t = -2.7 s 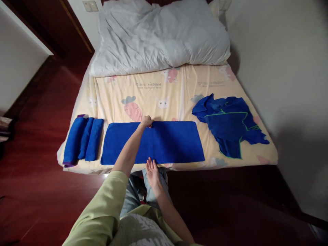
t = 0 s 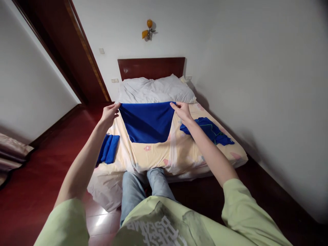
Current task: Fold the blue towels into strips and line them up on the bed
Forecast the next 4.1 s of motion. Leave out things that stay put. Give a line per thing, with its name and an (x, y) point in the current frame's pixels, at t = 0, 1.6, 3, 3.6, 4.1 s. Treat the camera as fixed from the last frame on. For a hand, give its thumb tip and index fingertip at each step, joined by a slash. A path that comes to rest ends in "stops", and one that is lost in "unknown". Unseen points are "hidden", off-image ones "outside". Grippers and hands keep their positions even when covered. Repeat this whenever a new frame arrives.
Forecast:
plain blue towel: (148, 122) (153, 135) (150, 150) (149, 154) (150, 156)
right hand: (169, 102)/(176, 109) (171, 116)/(173, 118) unknown

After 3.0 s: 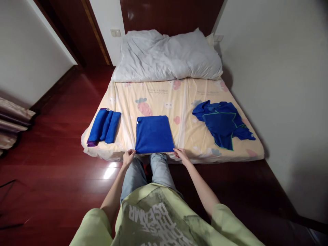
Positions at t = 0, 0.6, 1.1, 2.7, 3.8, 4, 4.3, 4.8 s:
plain blue towel: (154, 135) (152, 139) (153, 139) (153, 138) (153, 127) stops
left hand: (136, 151)/(136, 153) (136, 133)/(138, 133) (140, 122)/(142, 121) (140, 121)/(139, 122) (147, 118)/(147, 115) (148, 128)/(149, 123) (145, 137)/(145, 130) (142, 140)/(143, 133)

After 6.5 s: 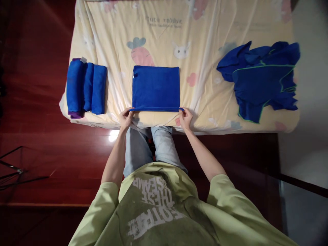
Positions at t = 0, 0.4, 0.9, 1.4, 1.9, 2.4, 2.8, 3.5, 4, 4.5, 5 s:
plain blue towel: (156, 89) (157, 91) (157, 92) (157, 92) (157, 92) (157, 93) (157, 93) (156, 91) (157, 98) stops

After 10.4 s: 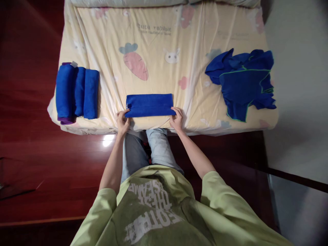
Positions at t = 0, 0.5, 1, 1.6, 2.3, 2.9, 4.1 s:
plain blue towel: (150, 106) (150, 106) (150, 112) (150, 111) (149, 111) (107, 103) (72, 96)
right hand: (172, 115)/(170, 109) (172, 111)/(172, 111) (174, 110)/(172, 114) (172, 109)/(173, 112) (167, 115)/(164, 109) (127, 79)/(121, 81) (99, 111)/(87, 100)

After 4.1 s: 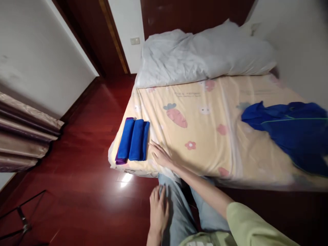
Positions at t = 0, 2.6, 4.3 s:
blue towel with green trim: (300, 142) (233, 155) (219, 188)
right hand: (154, 153)/(147, 143) (201, 181)/(197, 183) (207, 225)/(203, 222)

